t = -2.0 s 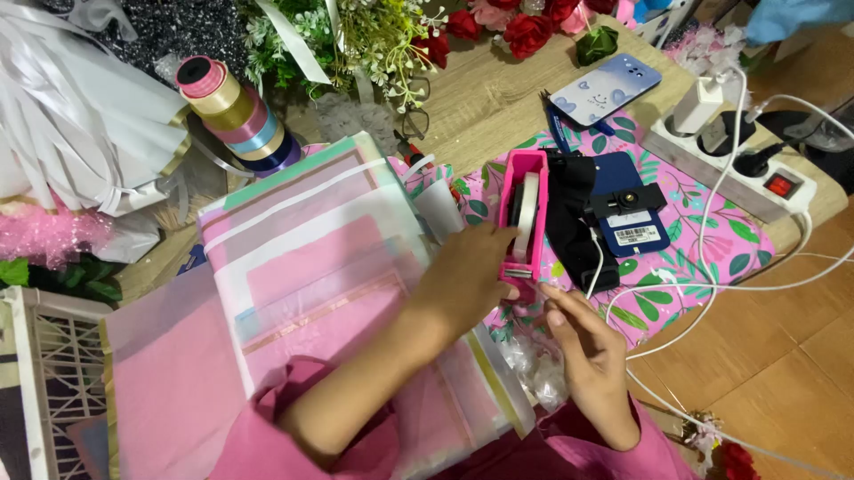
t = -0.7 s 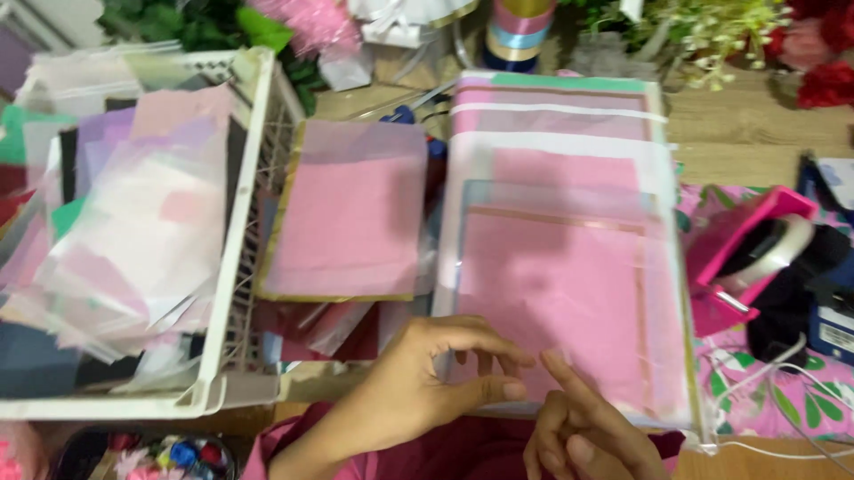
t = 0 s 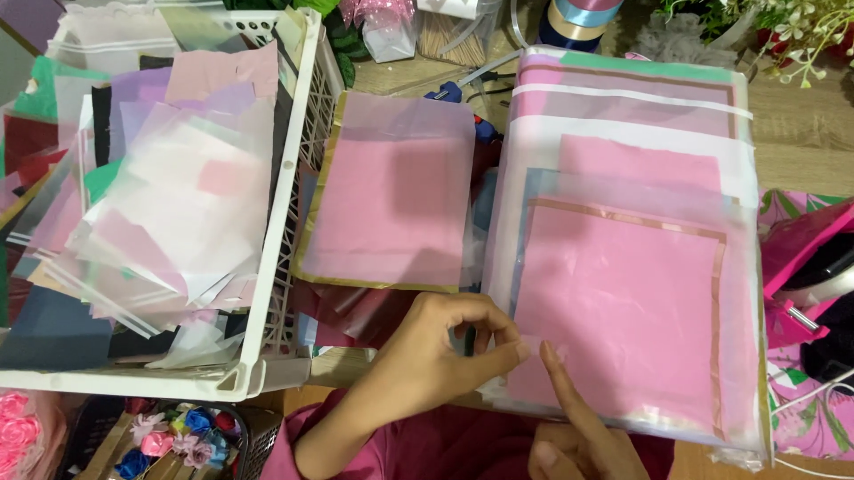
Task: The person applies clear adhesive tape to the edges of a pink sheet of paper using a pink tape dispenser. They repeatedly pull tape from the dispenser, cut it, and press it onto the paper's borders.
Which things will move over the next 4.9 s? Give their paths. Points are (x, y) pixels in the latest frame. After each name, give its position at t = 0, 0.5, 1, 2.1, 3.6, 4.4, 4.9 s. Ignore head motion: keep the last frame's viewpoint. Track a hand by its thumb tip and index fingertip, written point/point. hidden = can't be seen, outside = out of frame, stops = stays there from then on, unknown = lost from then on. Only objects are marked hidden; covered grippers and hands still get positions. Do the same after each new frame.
pink paper sheet with translucent gold-bordered wrap: (621, 313) (621, 313) (621, 313) (621, 309) (622, 316) (589, 305) (574, 303)
piece of clear tape: (536, 347) (538, 326) (527, 324) (508, 319) (501, 307) (535, 308) hidden
left hand: (528, 346)/(516, 356) (527, 324)/(507, 335) (507, 316)/(497, 328) (496, 315)/(481, 323) (493, 311)/(476, 322) (498, 320)/(527, 303) outside

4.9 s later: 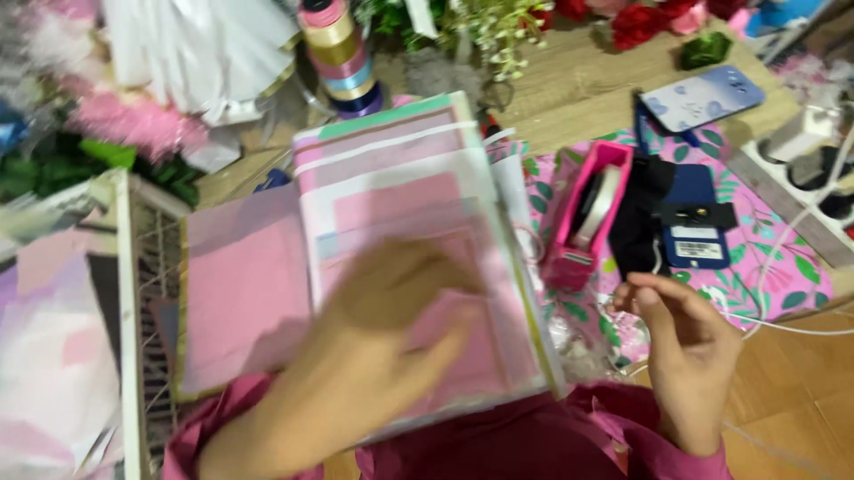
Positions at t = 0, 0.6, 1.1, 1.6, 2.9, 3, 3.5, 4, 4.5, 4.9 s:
piece of clear tape: hidden hidden hidden hidden (561, 285) (557, 285) (582, 273) (438, 231) (380, 243) (378, 233)
left hand: (464, 310)/(474, 306) (558, 269)/(550, 259) (564, 275)/(555, 267) (552, 260)/(551, 269) (545, 270)/(545, 273) (543, 270)/(545, 273) (581, 272)/(573, 251) (429, 232)/(432, 215) (385, 256)/(384, 258) (385, 248)/(386, 251)
right hand: (640, 291)/(627, 282) (581, 256)/(581, 247) (598, 234)/(589, 233) (581, 267)/(565, 282) (564, 288)/(566, 311) (560, 290)/(560, 311) (637, 316)/(587, 278) (549, 237)/(459, 253) (438, 236)/(392, 240) (393, 224)/(373, 224)

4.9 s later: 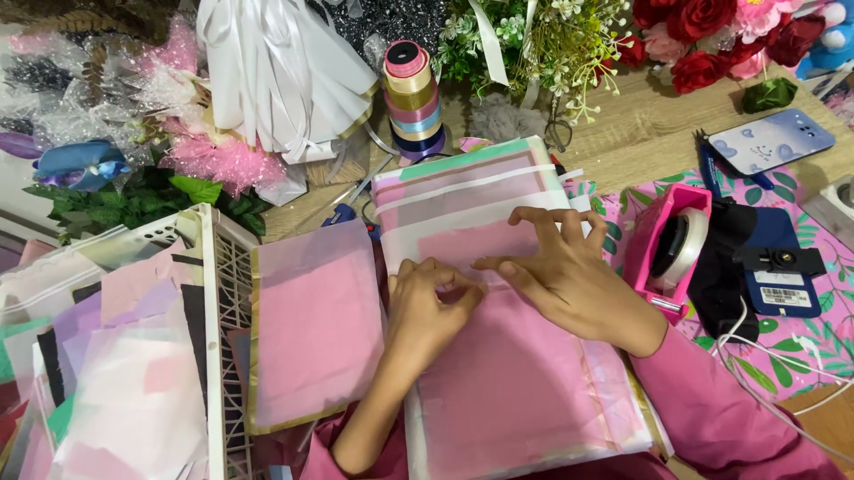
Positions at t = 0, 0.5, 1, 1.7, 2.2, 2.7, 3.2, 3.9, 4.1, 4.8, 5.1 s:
left hand: (480, 289)/(479, 291) (483, 292)/(470, 294) (483, 294)/(459, 282) (471, 278)/(463, 289) (471, 273)/(468, 279) (478, 284)/(474, 289) (481, 285)/(466, 279) (507, 302)/(485, 279) (629, 329)/(619, 307) (640, 311)/(627, 297) (633, 310)/(625, 297)
right hand: (508, 268)/(475, 266) (493, 280)/(491, 269) (493, 280)/(486, 269) (498, 277)/(481, 259) (500, 276)/(481, 249) (519, 282)/(490, 267) (519, 288)/(498, 277) (588, 297)/(568, 262) (729, 295)/(712, 283) (677, 286)/(671, 287) (678, 296)/(672, 303)

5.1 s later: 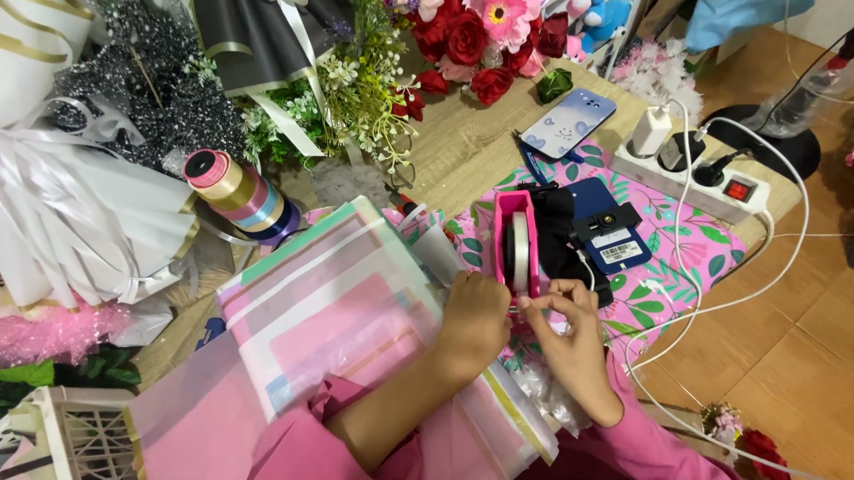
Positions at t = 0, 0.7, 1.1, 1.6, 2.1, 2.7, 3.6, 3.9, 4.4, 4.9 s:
piece of clear tape: hidden (521, 321) (531, 327) (516, 308) (439, 308) (406, 293) (408, 310) (415, 312) (418, 317) (418, 321)
left hand: (505, 321)/(495, 312) (511, 323)/(496, 317) (509, 322)/(493, 317) (524, 320)/(519, 307) (436, 316)/(442, 308) (403, 299)/(409, 292) (406, 326)/(399, 300) (415, 324)/(404, 300) (413, 326)/(402, 306) (408, 330)/(397, 310)
right hand: (522, 303)/(523, 308) (528, 324)/(528, 340) (540, 334)/(526, 327) (547, 335)/(510, 292) (471, 343)/(437, 303) (437, 333)/(411, 294) (444, 344)/(418, 313) (450, 348)/(426, 316) (475, 308)/(476, 261) (455, 337)/(438, 315)

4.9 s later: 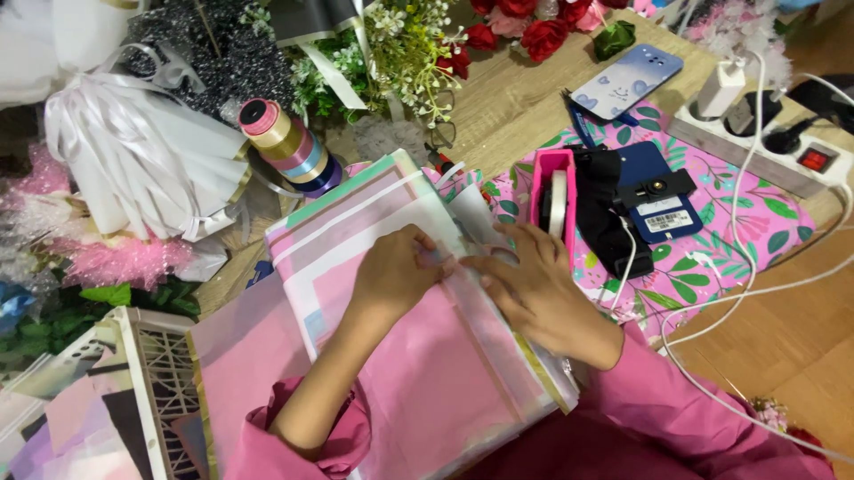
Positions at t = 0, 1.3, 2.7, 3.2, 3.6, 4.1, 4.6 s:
piece of clear tape: hidden (555, 269) (558, 286) (545, 260) (389, 338) (332, 325) (336, 315)
left hand: (442, 273)/(432, 255) (539, 287)/(525, 277) (544, 286)/(527, 278) (518, 235)/(520, 218) (383, 346)/(382, 329) (333, 309)/(337, 307) (323, 306)/(341, 300)
right hand: (488, 280)/(472, 259) (556, 272)/(554, 280) (561, 296)/(559, 313) (581, 325)/(555, 272) (422, 375)/(413, 370) (369, 373)/(336, 333) (374, 342)/(347, 329)

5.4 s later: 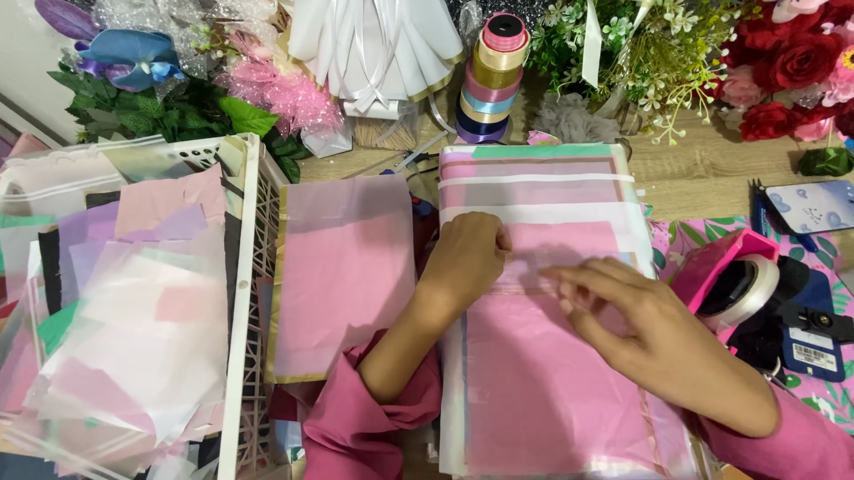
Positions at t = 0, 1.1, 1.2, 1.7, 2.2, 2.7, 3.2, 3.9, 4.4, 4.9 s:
piece of clear tape: hidden hidden hidden hidden hidden hidden hidden (706, 348) (749, 352) (721, 353)
left hand: (495, 252)/(500, 259) (487, 252)/(506, 227) (489, 249)/(505, 230) (523, 264)/(517, 242) (605, 305)/(603, 261) (680, 352)/(690, 326) (656, 347)/(650, 335) (665, 347)/(654, 336) (672, 341)/(670, 331) (762, 353)/(754, 359)
right hand: (567, 313)/(538, 276) (519, 344)/(497, 281) (518, 351)/(496, 291) (801, 364)/(757, 339) (815, 383)/(817, 359) (724, 333)/(712, 331) (744, 333)/(730, 337) (713, 356)/(698, 367) (794, 378)/(746, 362) (746, 392)/(683, 360)

